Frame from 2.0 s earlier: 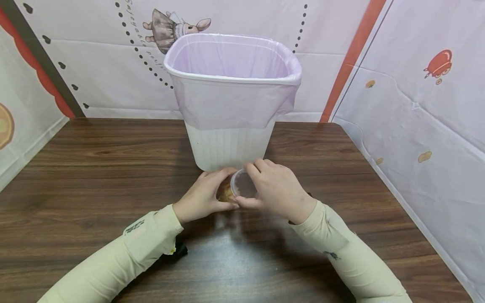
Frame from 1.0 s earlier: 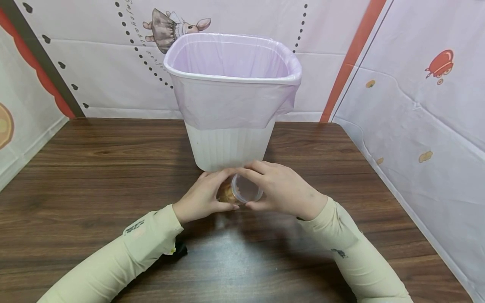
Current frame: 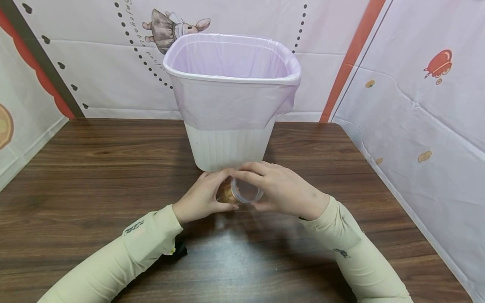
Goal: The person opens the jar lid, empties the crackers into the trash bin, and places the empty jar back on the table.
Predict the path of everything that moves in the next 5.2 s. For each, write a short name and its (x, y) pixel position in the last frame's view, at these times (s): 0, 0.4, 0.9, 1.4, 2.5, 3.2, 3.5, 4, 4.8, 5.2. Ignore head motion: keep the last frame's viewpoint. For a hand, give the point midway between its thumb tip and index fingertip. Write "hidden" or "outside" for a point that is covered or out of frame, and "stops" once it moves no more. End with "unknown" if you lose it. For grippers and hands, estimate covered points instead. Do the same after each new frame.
round translucent jar lid: (247, 187) (248, 186) (248, 184) (250, 181) (259, 170) (262, 168) (263, 167) (268, 166) (272, 165) (274, 164)
right hand: (239, 188) (239, 187) (239, 184) (240, 181) (250, 168) (253, 165) (254, 165) (258, 164) (263, 163) (265, 163)

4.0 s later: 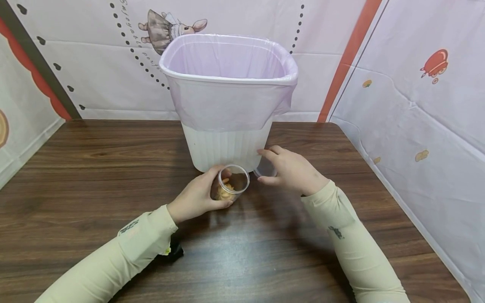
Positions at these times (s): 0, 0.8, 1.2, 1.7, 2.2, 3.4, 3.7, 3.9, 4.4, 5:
round translucent jar lid: (265, 167) (269, 165) (271, 164) (274, 164) (275, 165) (280, 169) stops
right hand: (256, 165) (261, 163) (263, 163) (266, 163) (268, 163) (275, 168) stops

